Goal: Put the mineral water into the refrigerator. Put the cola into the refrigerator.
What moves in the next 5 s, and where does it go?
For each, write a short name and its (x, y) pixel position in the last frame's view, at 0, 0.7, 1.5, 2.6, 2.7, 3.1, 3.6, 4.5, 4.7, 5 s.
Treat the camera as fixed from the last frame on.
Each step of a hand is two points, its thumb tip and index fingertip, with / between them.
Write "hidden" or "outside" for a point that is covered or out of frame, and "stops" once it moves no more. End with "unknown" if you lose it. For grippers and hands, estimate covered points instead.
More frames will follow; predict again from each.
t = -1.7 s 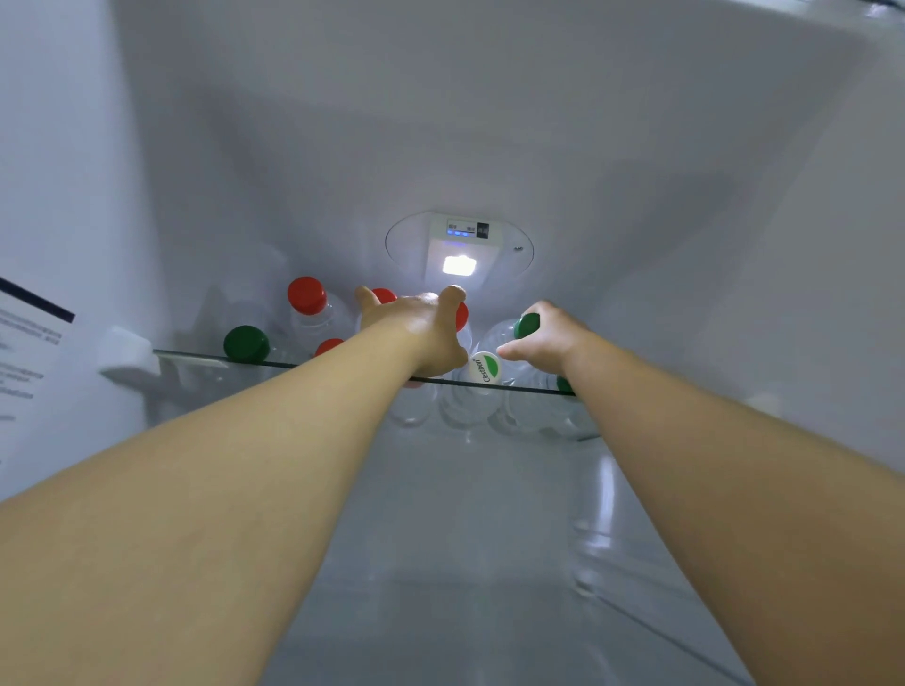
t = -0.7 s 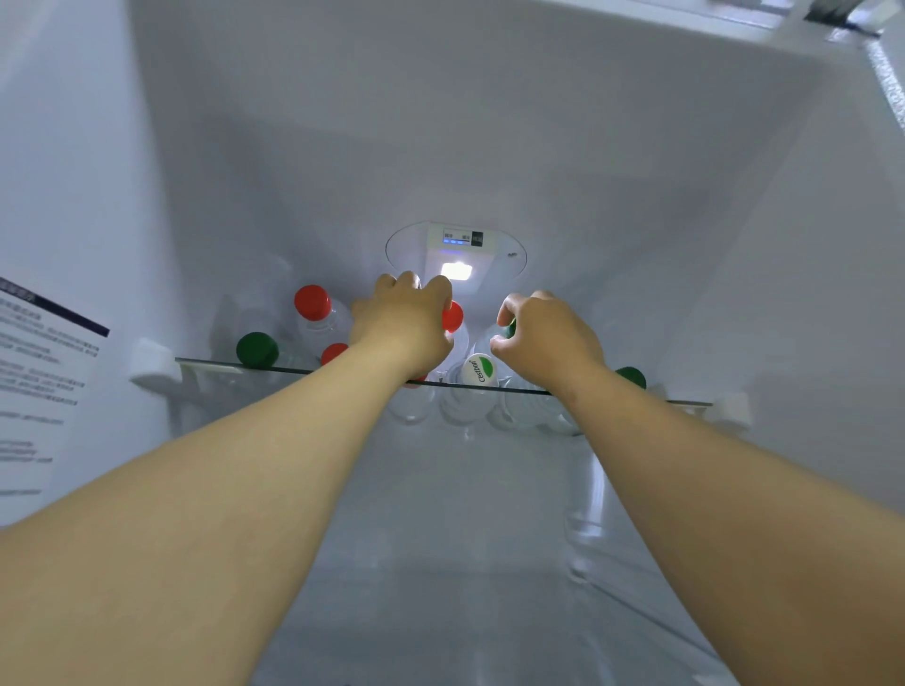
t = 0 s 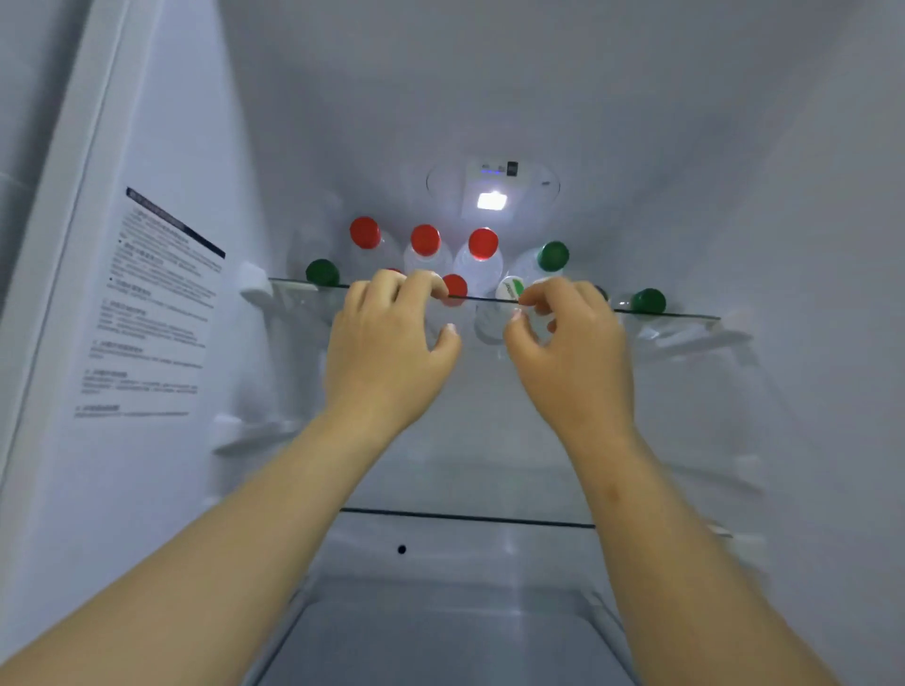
left hand: (447, 320)/(439, 290) (462, 684)/(448, 636) outside unknown
right hand: (521, 305)/(523, 294) outside/(514, 664) unknown

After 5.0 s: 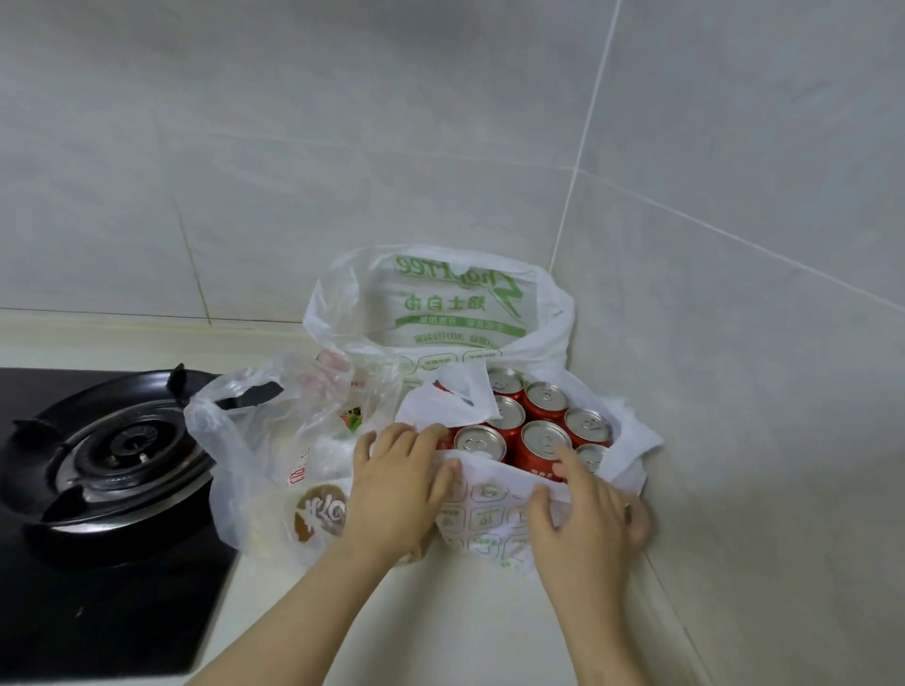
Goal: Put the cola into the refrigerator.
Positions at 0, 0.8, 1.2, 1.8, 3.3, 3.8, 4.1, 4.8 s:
white plastic shopping bag: (516, 495) (516, 518) (509, 525) (503, 499) (503, 509) (494, 516) (507, 545) (514, 553)
left hand: (449, 460)/(440, 446) (478, 492)/(432, 387) (456, 458)/(453, 393) (445, 372)/(430, 364) (450, 373)/(442, 403) (441, 459)/(428, 447) (436, 484)/(431, 460) (479, 461)/(479, 429)
right hand: (540, 484)/(547, 452) (557, 514)/(632, 487) (581, 533)/(614, 503) (580, 477)/(614, 458) (554, 506)/(596, 493) (535, 561)/(556, 524) (528, 568)/(524, 561) (566, 508)/(592, 467)

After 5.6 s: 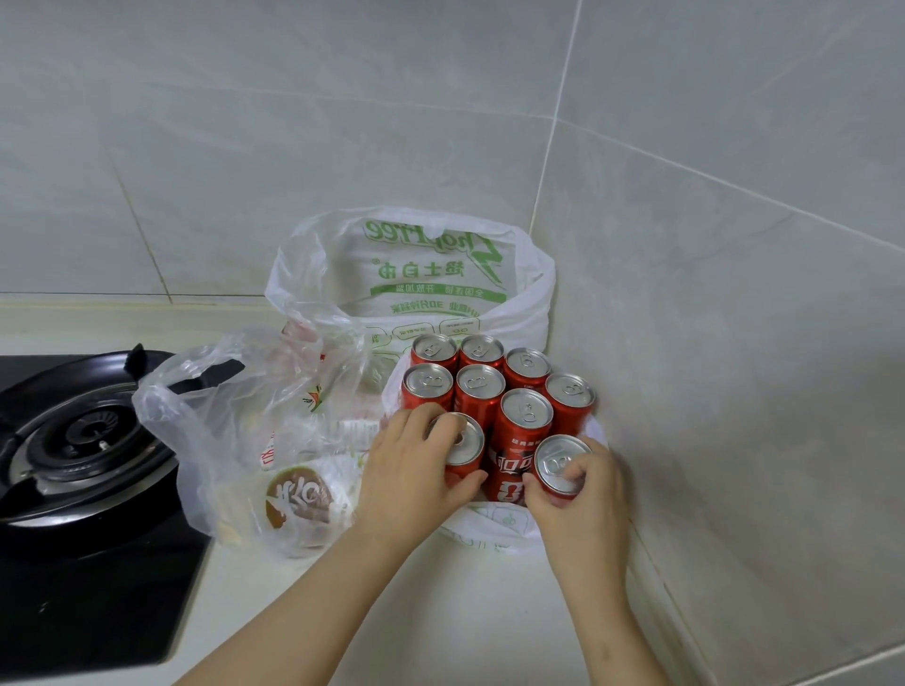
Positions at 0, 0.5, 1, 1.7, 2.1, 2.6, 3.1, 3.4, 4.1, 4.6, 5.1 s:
red cola can: (460, 453) (466, 457) (464, 455) (292, 526) outside outside outside outside hidden hidden hidden
red cola can: (560, 471) (556, 475) (567, 478) (457, 493) (322, 606) (299, 634) (206, 638) outside hidden hidden hidden
left hand: (480, 472)/(459, 435) (492, 491)/(472, 426) (492, 491)/(471, 425) (362, 535)/(344, 435) (217, 679)/(196, 566) outside/(163, 604) outside outside unknown
right hand: (527, 483)/(563, 474) (517, 486)/(547, 449) (529, 486)/(557, 457) (413, 497)/(450, 446) (263, 626)/(296, 561) outside/(256, 592) outside/(162, 610) outside unknown

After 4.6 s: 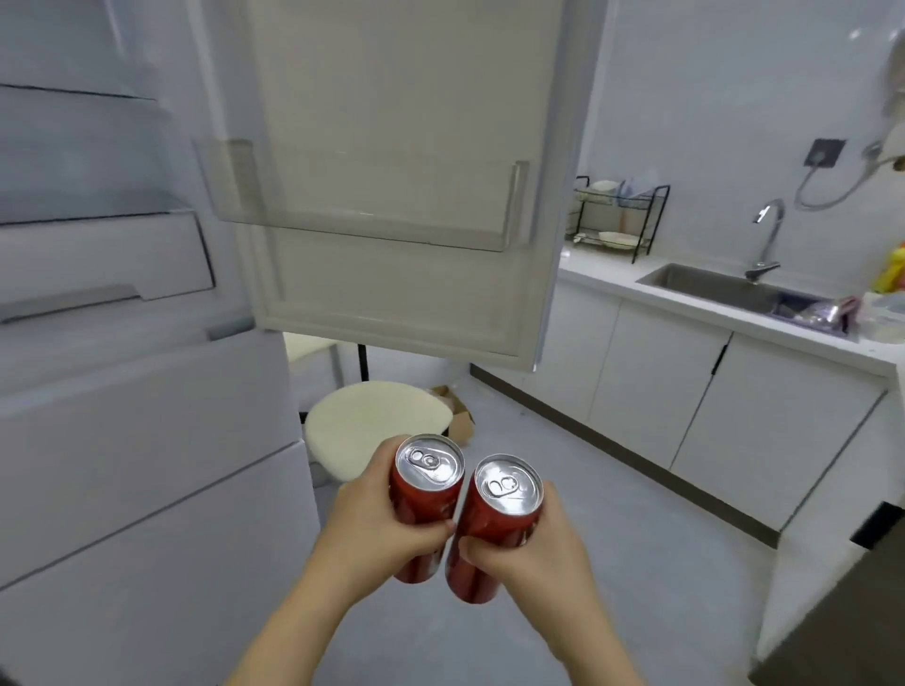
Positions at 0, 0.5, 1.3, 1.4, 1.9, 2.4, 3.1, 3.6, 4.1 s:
red cola can: (424, 502) (237, 392) (20, 288) outside outside outside outside outside outside
red cola can: (493, 525) (307, 401) (96, 288) (49, 264) outside outside outside outside outside
left hand: (451, 528)/(439, 453) (280, 415)/(247, 357) (69, 297)/outside (17, 269)/outside outside outside outside outside outside
right hand: (468, 556)/(493, 496) (293, 430)/(306, 370) (74, 306)/(83, 258) (25, 278)/(38, 230) outside outside outside outside outside

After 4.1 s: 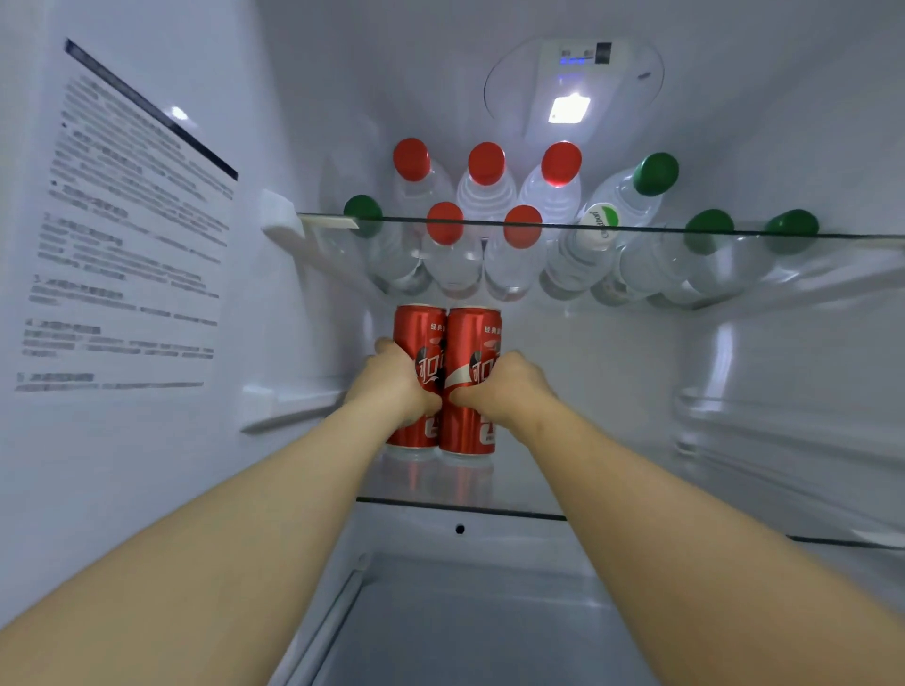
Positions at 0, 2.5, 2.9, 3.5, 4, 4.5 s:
red cola can: (471, 380) (447, 377) (448, 378) (448, 378) (448, 378) hidden
left hand: (445, 403)/(399, 358) (410, 407)/(406, 404) (420, 399)/(414, 401) (448, 482)/(437, 460) outside unknown
right hand: (436, 396)/(469, 373) (454, 405)/(447, 402) (441, 396)/(449, 393) (488, 467)/(495, 430) outside unknown

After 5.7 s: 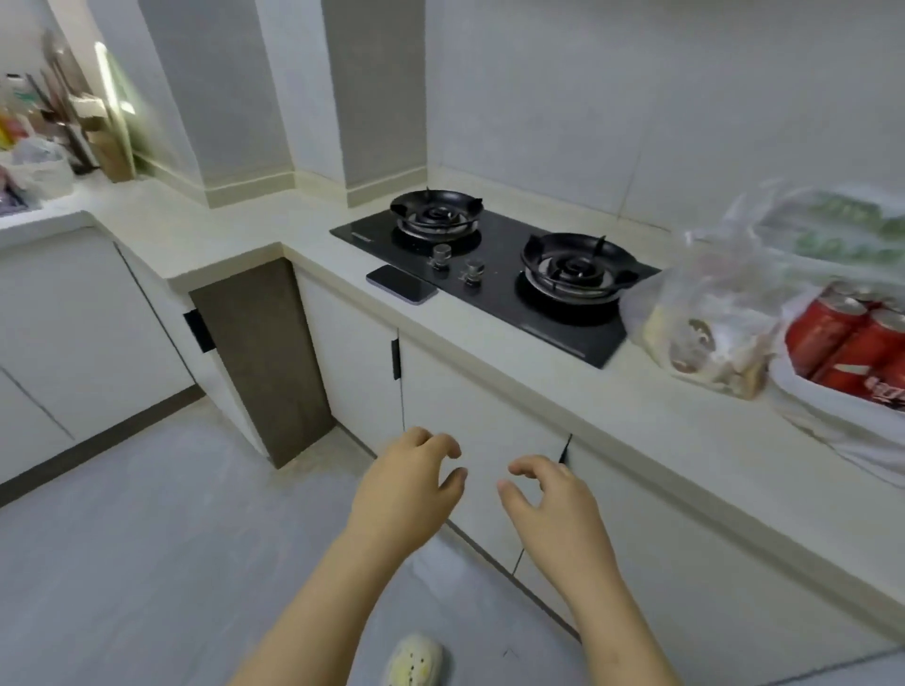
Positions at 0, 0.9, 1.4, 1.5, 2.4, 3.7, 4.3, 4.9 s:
red cola can: (820, 332) (820, 332) (820, 332) (820, 332) (820, 340) (820, 322) (721, 296) (458, 318)
red cola can: hidden outside outside outside outside outside (811, 326) (523, 320)
left hand: (468, 452)/(462, 433) (698, 330)/(701, 324) (846, 330)/(847, 328) (847, 326)/(849, 323) (833, 363)/(835, 322) (868, 333)/(847, 285) (760, 297)/(755, 252) (486, 317)/(470, 274)
right hand: (501, 473)/(501, 457) (715, 354)/(717, 347) (870, 356)/(867, 352) (888, 361)/(885, 355) (900, 384)/outside outside (794, 311)/(858, 273) (515, 319)/(531, 272)

